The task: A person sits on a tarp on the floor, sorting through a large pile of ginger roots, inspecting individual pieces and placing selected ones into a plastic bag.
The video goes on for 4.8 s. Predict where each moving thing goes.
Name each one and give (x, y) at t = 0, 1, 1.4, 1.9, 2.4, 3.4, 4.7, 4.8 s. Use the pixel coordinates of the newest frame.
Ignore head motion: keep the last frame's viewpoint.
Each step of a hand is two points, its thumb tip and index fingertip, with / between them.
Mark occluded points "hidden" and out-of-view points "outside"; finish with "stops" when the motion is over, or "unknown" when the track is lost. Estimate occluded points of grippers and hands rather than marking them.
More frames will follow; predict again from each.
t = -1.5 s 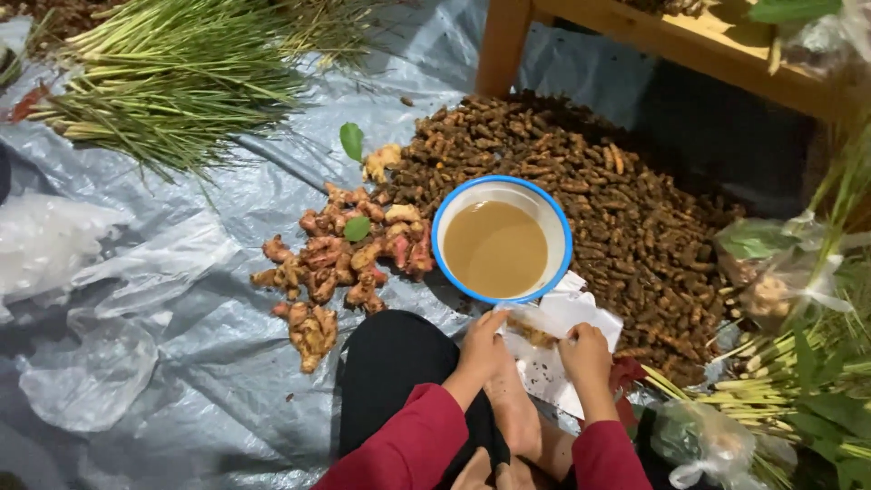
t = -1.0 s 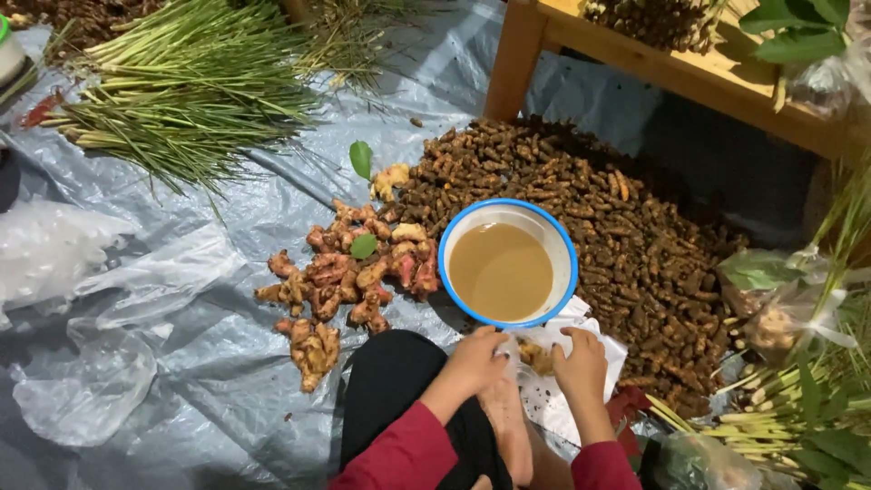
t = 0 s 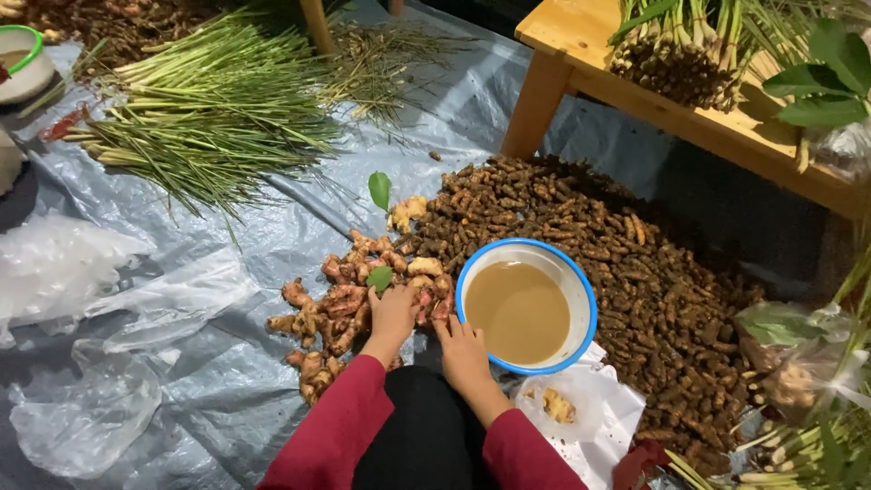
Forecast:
knobby pink ginger cluster: (429, 299) (433, 301) (503, 341) (581, 414) (576, 435) (569, 431) (569, 444) (570, 448)
dark red cloth: (638, 464) (638, 464) (638, 464) (647, 483) (640, 468) (605, 460) (593, 460) (595, 465)
left hand: (416, 308)/(413, 295) (404, 289)/(399, 294) (478, 322)/(471, 323) (573, 425)/(556, 419) (569, 449)/(555, 432) (570, 456)/(558, 448) (573, 482)/(561, 456) (566, 476)/(556, 455)
right hand: (447, 353)/(435, 321) (455, 333)/(471, 288) (522, 363)/(531, 344) (697, 468)/(691, 450) (622, 488)/outside (593, 474)/(633, 441) (605, 472)/(603, 455) (605, 472)/(603, 458)

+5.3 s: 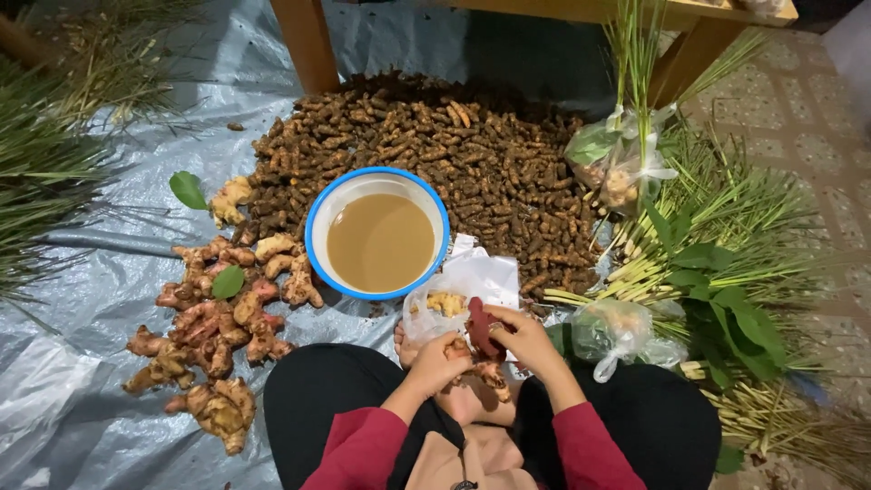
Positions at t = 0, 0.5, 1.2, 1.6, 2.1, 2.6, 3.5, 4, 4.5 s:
knobby pink ginger cluster: (479, 361) (475, 354) (479, 352) (486, 327) (473, 315) (471, 311) (476, 321) (460, 316) (462, 315)
dark red cloth: (483, 331) (494, 320) (502, 318) (520, 317) (509, 323) (506, 322) (523, 303) (489, 328) (523, 321)
left hand: (476, 363)/(466, 352) (469, 352)/(456, 336) (460, 336)/(441, 330) (484, 349)/(460, 312) (467, 346)/(462, 329) (458, 337)/(461, 321) (446, 337)/(456, 322) (440, 330)/(450, 318) (431, 330)/(443, 319)
right hand: (491, 335)/(483, 313) (505, 321)/(498, 315) (499, 328)/(495, 317) (517, 318)/(517, 309) (520, 325)/(511, 314) (519, 325)/(516, 310) (536, 306)/(527, 288) (508, 342)/(491, 322) (533, 314)/(526, 301)

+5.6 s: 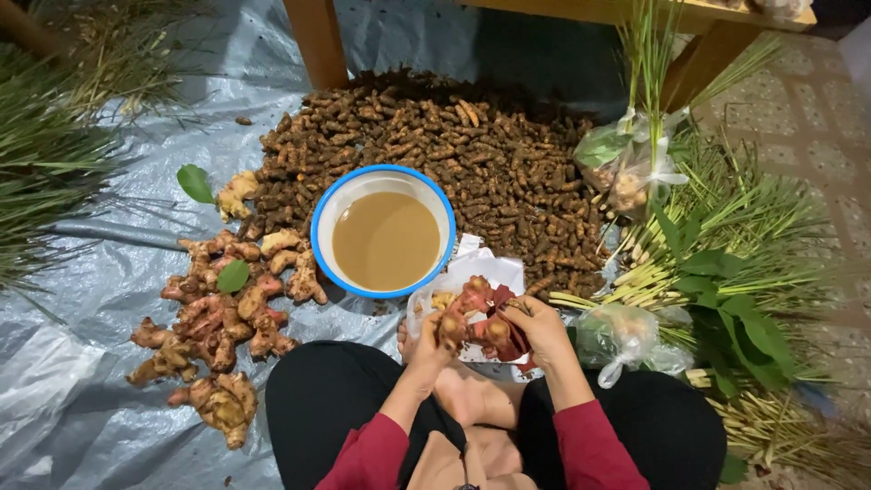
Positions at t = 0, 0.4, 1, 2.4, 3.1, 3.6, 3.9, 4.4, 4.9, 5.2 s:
small clear plastic bag: (429, 302) (429, 302) (429, 302) (429, 302) (429, 302) (452, 309) (449, 302) (440, 308) (453, 319) (455, 321)
knobby pink ginger cluster: (475, 318) (473, 318) (459, 319) (461, 327) (492, 367) (525, 345) (501, 317) (470, 308) (496, 312) (488, 308)
dark red cloth: (508, 324) (510, 325) (491, 314) (535, 324) (528, 337) stops
left hand: (455, 338)/(441, 313) (454, 330)/(445, 306) (443, 318)/(435, 305) (440, 328)/(442, 349) (470, 350)/(475, 378) (444, 309)/(440, 322) (436, 330)/(425, 313) (421, 319)/(415, 301) (427, 331)/(418, 291) (432, 336)/(431, 292)
right hand: (503, 309)/(505, 307) (511, 305)/(510, 308) (491, 329)/(495, 306) (537, 316)/(545, 305) (551, 334)/(498, 329) (547, 320)/(528, 328) (525, 282)/(507, 294) (471, 291)/(473, 284) (489, 321)/(507, 294) (494, 311)/(501, 290)

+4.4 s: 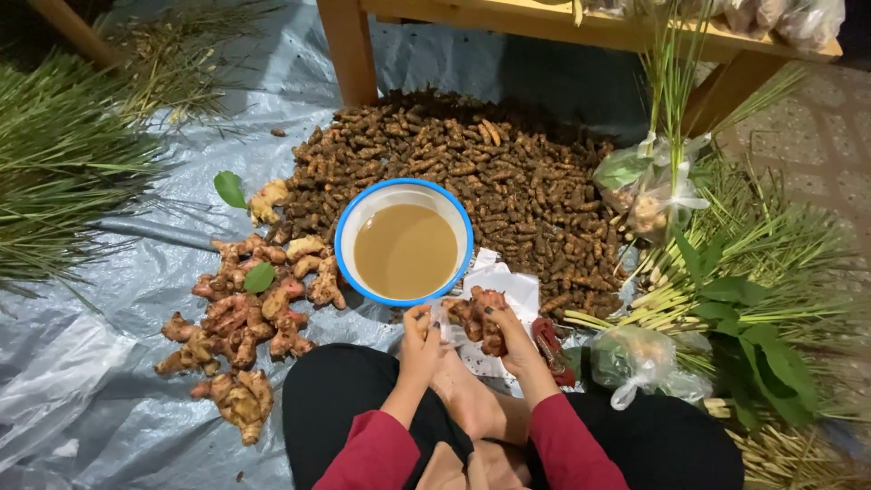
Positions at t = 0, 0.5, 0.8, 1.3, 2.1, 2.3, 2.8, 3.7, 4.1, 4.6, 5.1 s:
small clear plastic bag: (452, 318) (464, 329) (466, 331) (454, 325) (453, 320) (463, 321) (464, 322) (456, 315) (451, 314) (443, 318) (432, 318)
knobby pink ginger cluster: (482, 320) (508, 326) (501, 321) (482, 314) (474, 319) (472, 321) (471, 321) (458, 313) (454, 313) (448, 314) (441, 315)
dark red cloth: (551, 350) (551, 350) (551, 350) (551, 350) (551, 350) (551, 350) (551, 350) (551, 350) (555, 336) (605, 341) (641, 322)
left hand: (433, 329)/(428, 311) (439, 340)/(432, 301) (444, 346)/(444, 302) (445, 349)/(437, 301) (452, 353)/(445, 304) (441, 340)/(422, 296) (433, 334)/(411, 293) (424, 333)/(406, 292) (415, 324)/(397, 297) (411, 328)/(385, 300) (495, 367)/(498, 340)
right hand: (484, 303)/(486, 297) (500, 334)/(520, 309) (506, 324)/(513, 304) (465, 323)/(491, 297) (475, 329)/(483, 284) (494, 303)/(503, 279) (502, 317)/(508, 315) (567, 298)/(563, 301) (538, 351)/(555, 347) (592, 343)/(593, 331) (609, 323)/(603, 324)

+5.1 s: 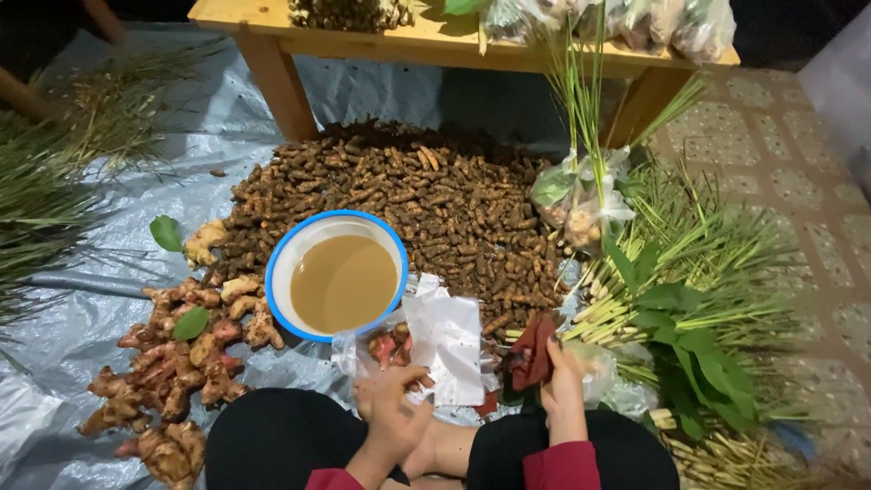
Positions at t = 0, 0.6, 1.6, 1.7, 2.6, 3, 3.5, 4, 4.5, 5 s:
dark red cloth: (532, 353) (483, 352) (480, 369) (490, 367) (582, 324) (579, 327) (517, 349) (491, 375) (482, 380) (480, 363)
small brown turmeric root: hidden hidden hidden hidden hidden (505, 302) (478, 352) (468, 365) stops
left hand: (425, 402)/(425, 374) (468, 369)/(454, 344) (458, 348)/(457, 338) (472, 348)/(459, 327) (514, 310)/(515, 298) (506, 307)/(502, 304) (474, 352)/(478, 350) (473, 371)/(471, 367) stops
right hand: (554, 342)/(549, 344) (506, 349)/(492, 347) (483, 372)/(471, 357) (494, 364)/(482, 350) (584, 352)/(581, 347) (585, 344)/(575, 334) (526, 346)/(514, 337) (489, 377)/(488, 380) (485, 379)/(483, 379) (474, 368)/(480, 372)

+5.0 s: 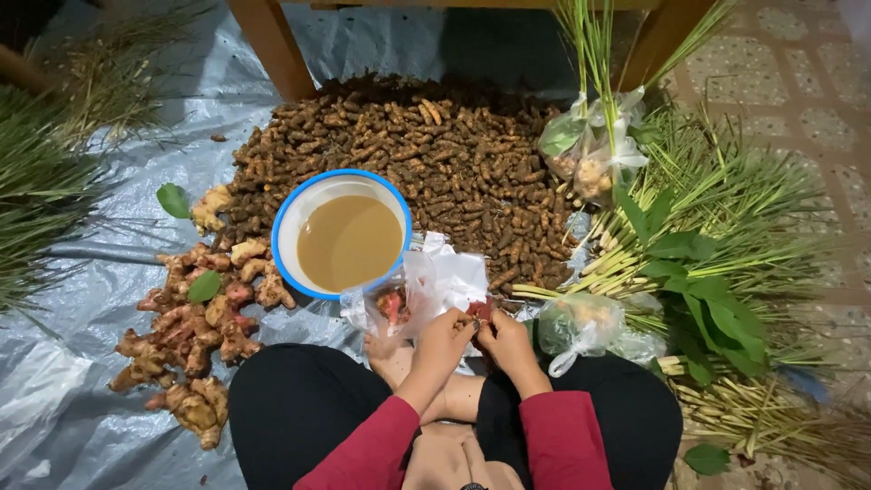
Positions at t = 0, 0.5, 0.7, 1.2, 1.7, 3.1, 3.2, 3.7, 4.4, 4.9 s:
dark red cloth: (482, 318) (501, 325) (502, 321) (510, 321) (514, 321) (512, 330) (509, 332) (509, 333) (507, 329) (507, 319)
small brown turmeric root: (465, 323) (473, 320) (477, 316) (484, 308) (491, 309) (489, 309) (491, 313) (499, 315) (493, 314) (486, 311)
left hand: (473, 328)/(470, 325) (467, 318)/(467, 315) (468, 314)/(470, 311) (474, 307)/(474, 305) (490, 308)/(487, 308) (484, 319)/(488, 309) (488, 322)/(492, 311) (490, 324)/(495, 316) (484, 323)/(486, 314) (484, 322)/(484, 314)
right hand: (480, 326)/(486, 330) (521, 310)/(511, 313) (519, 307)/(515, 304) (534, 312)/(535, 295) (514, 314)/(523, 296) (518, 312)/(520, 305) (510, 318)/(517, 307) (506, 327)/(511, 319) (517, 318)/(514, 320) (504, 317)/(506, 300)

